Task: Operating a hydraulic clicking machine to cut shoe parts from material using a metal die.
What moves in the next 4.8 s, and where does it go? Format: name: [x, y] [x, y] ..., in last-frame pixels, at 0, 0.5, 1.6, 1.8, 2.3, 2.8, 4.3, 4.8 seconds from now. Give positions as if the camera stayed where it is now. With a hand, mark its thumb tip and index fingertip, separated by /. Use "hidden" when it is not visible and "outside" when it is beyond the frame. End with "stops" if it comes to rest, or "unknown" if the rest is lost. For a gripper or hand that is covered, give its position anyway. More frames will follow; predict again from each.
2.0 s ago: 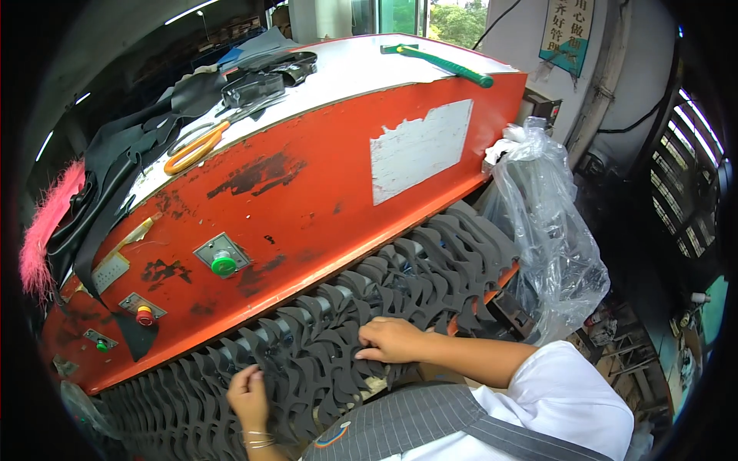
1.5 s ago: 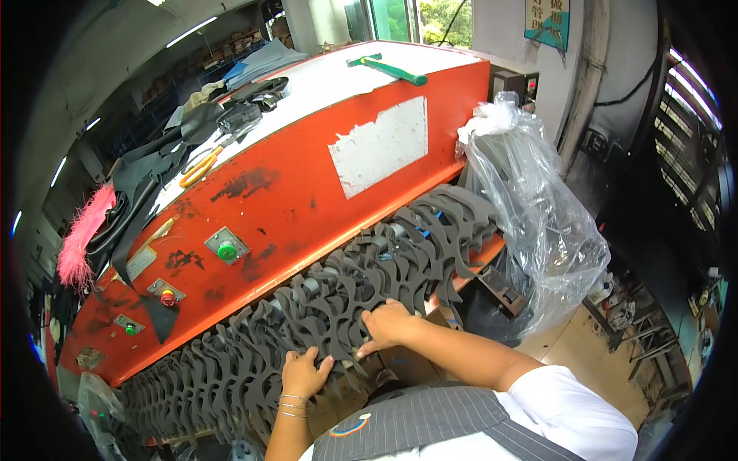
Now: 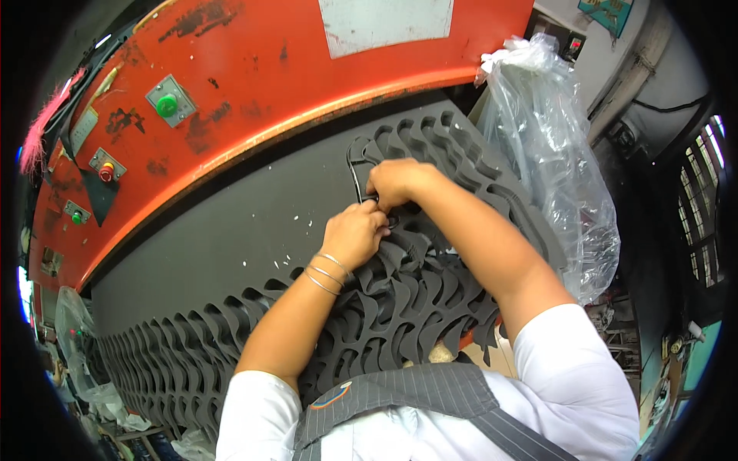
curved metal cutting die: [362, 175] [375, 177] [338, 183] [337, 180] [340, 196] hidden hidden hidden
large grey foam sheet stack with cutouts: [323, 254] [323, 254] [323, 254] [323, 254] [309, 283] [203, 360] [233, 390] [267, 325]
left hand: [382, 230]/[381, 226] [378, 176]/[368, 171] [328, 191]/[313, 169] [329, 191]/[312, 166] [313, 203]/[313, 188] [66, 333]/[65, 338] [270, 402]/[265, 393] [275, 375]/[269, 371]
right hand: [387, 212]/[375, 189] [377, 202]/[382, 193] [357, 252]/[355, 180] [359, 247]/[353, 178] [371, 233]/[367, 174] [155, 245]/[162, 219] [349, 417]/[388, 371] [355, 390]/[385, 350]

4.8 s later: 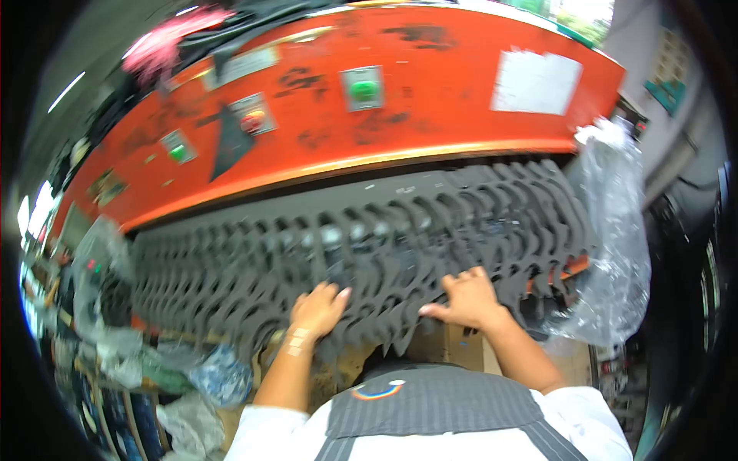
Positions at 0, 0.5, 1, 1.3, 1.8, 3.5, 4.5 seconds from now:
curved metal cutting die: hidden [459, 169] [450, 171] [494, 138] [440, 158] hidden hidden
large grey foam sheet stack with cutouts: [357, 248] [414, 215] [414, 215] [414, 215] [414, 215] [414, 215] [383, 225]
left hand: [346, 294]/[335, 297] [443, 210]/[443, 201] [457, 194]/[442, 176] [457, 200]/[450, 192] [422, 170]/[411, 158] [237, 248]/[229, 240] [314, 265]/[295, 282]
right hand: [423, 314]/[453, 291] [450, 185]/[445, 167] [446, 191]/[447, 185] [493, 151]/[488, 150] [432, 200]/[436, 169] [397, 255]/[407, 248] [421, 300]/[422, 260]

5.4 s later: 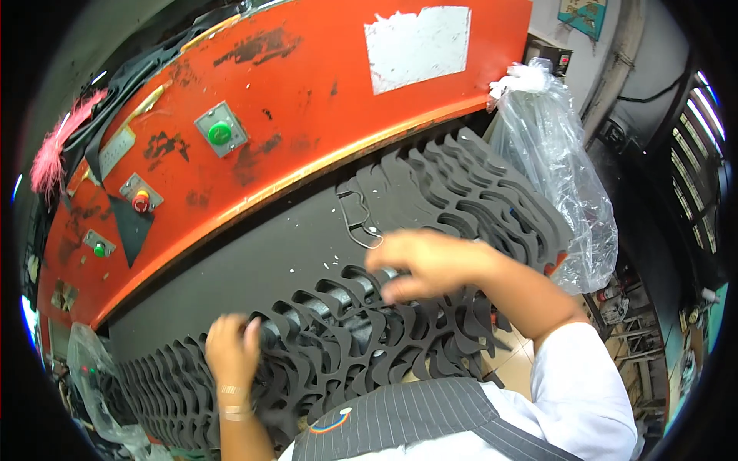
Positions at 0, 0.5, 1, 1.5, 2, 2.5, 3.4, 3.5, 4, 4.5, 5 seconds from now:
curved metal cutting die: [356, 216] [357, 216] [357, 209] [336, 227] [337, 222] [324, 274] stops
large grey foam sheet stack with cutouts: [334, 288] [334, 288] [334, 288] [334, 288] [344, 284] [279, 352] [285, 359] [282, 356] [283, 361] [279, 351] [321, 275]
left hand: [255, 325]/[247, 326] [382, 248]/[373, 246] [343, 222]/[339, 226] [333, 238]/[313, 218] [332, 232]/[314, 212] [115, 348]/[112, 339] [209, 381]/[187, 359] [214, 390]/[194, 368] [234, 415]/[232, 408] [233, 424]/[232, 418] [191, 373]/[171, 357]
right hand: [394, 301]/[372, 268] [376, 243]/[375, 231] [373, 221]/[368, 217] [359, 284]/[356, 235] [358, 277]/[352, 244] [319, 280]/[322, 241] [321, 401]/[348, 371] [322, 418]/[351, 376] [338, 443]/[376, 393] [336, 444]/[374, 402] [335, 343]/[342, 326]

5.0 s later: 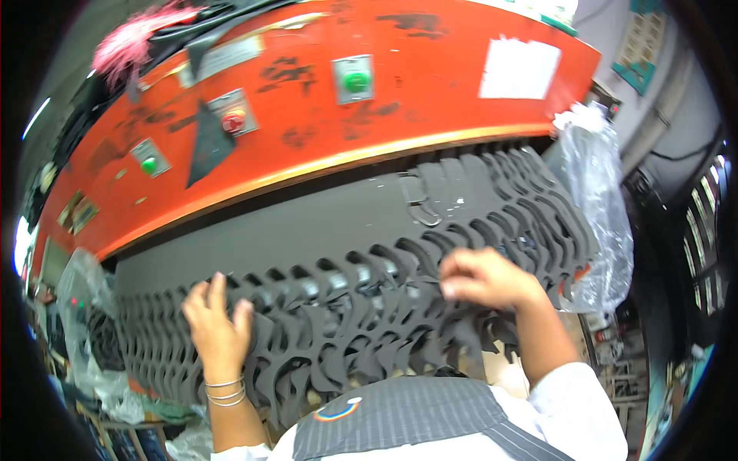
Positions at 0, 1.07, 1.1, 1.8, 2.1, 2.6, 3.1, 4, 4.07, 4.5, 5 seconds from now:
curved metal cutting die: [417, 199] [481, 177] [462, 176] [413, 186] [410, 192] [429, 241] stops
large grey foam sheet stack with cutouts: [352, 277] [352, 277] [352, 277] [352, 277] [408, 242] [344, 303] [344, 303] [327, 309] [324, 306] [317, 303] [325, 321]
left hand: [249, 306]/[230, 282] [432, 210]/[425, 203] [427, 204]/[422, 198] [396, 196]/[381, 171] [399, 198]/[383, 172] [139, 239]/[121, 237] [216, 278]/[200, 264] [291, 328]/[279, 332] [292, 329]/[280, 332] [290, 337]/[279, 340] [194, 304]/[191, 304]
right hand: [446, 292]/[449, 280] [468, 189]/[463, 184] [462, 191]/[454, 186] [410, 241]/[421, 195] [411, 245]/[419, 199] [413, 186]/[435, 149] [415, 276]/[428, 258] [407, 341]/[436, 320] [408, 340]/[437, 320] [410, 343]/[438, 324] [420, 392]/[445, 370]

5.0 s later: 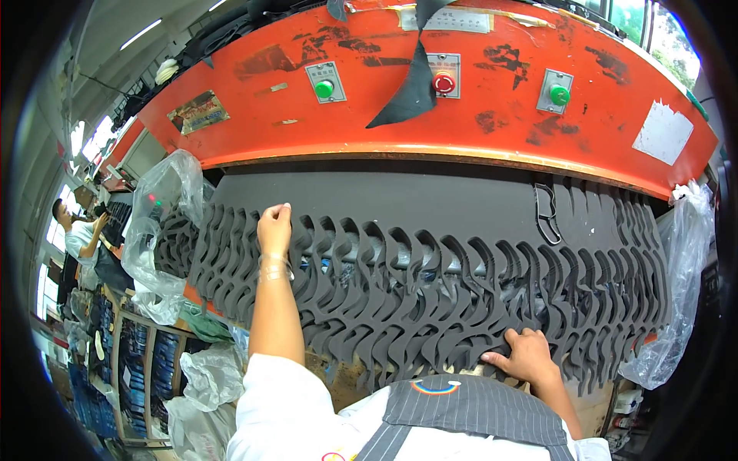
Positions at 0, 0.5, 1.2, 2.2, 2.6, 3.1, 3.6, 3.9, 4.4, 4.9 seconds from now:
curved metal cutting die: [547, 212] [547, 212] [547, 212] [487, 203] [507, 200] [500, 181] [492, 186] [498, 194] [497, 159] [497, 159]
large grey foam sheet stack with cutouts: [421, 259] [427, 261] [481, 240] [481, 240] [481, 240] [481, 240] [481, 240] [480, 239] [458, 223] [458, 223]
curved grey foam cut piece: hidden hidden hidden [488, 204] [429, 192] [437, 267] [437, 267] [437, 267] [437, 267] [420, 235]
left hand: [291, 207]/[285, 210] [294, 204]/[292, 219] [278, 218]/[269, 232] [507, 224]/[502, 194] [418, 220]/[428, 188] [484, 209]/[481, 185] [497, 202]/[488, 172] [501, 207]/[492, 177] [265, 115]/[275, 120] [389, 240]/[372, 249]
right hand: [484, 360]/[512, 346] [481, 359]/[507, 345] [519, 268]/[527, 265] [472, 263]/[484, 233] [512, 255]/[518, 245] [496, 214]/[514, 187] [505, 230]/[513, 207] [506, 235]/[515, 207] [533, 136]/[549, 122] [447, 251]/[457, 208]

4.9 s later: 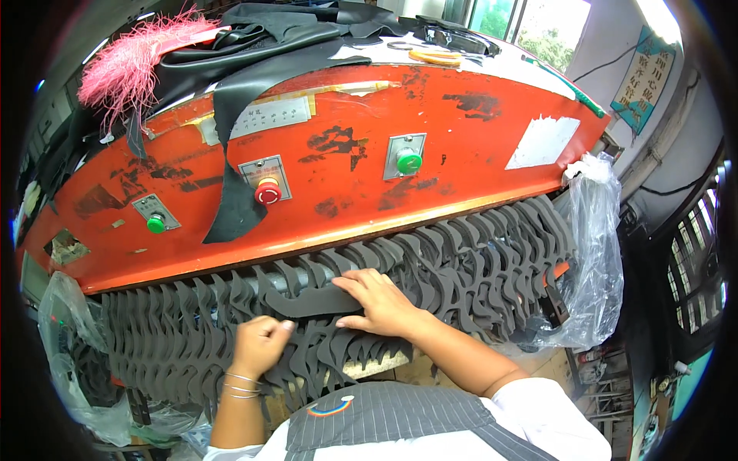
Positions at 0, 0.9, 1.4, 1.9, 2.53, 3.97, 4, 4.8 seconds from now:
curved metal cutting die: [370, 192] [370, 192] [370, 192] [370, 192] [370, 192] [355, 189] [351, 190] [357, 199]
large grey foam sheet stack with cutouts: [340, 300] [432, 250] [447, 243] [428, 233] [410, 233] [359, 232] [359, 232] [345, 236]
curved grey foam cut piece: [315, 302] [640, 257] [586, 250] [610, 176] hidden hidden hidden hidden
left hand: [288, 326]/[278, 337] [309, 329]/[290, 327] [314, 328]/[296, 330] [305, 335]/[287, 340] [300, 330]/[280, 328] [341, 183]/[334, 177] [343, 184]/[335, 177] [358, 202]/[342, 176]
right hand: [342, 321]/[338, 281] [623, 267]/[629, 273] [586, 268]/[592, 257] [620, 195]/[632, 186] [558, 164]/[571, 149] [355, 205]/[356, 198] [353, 207]/[354, 198] [367, 231]/[369, 184]

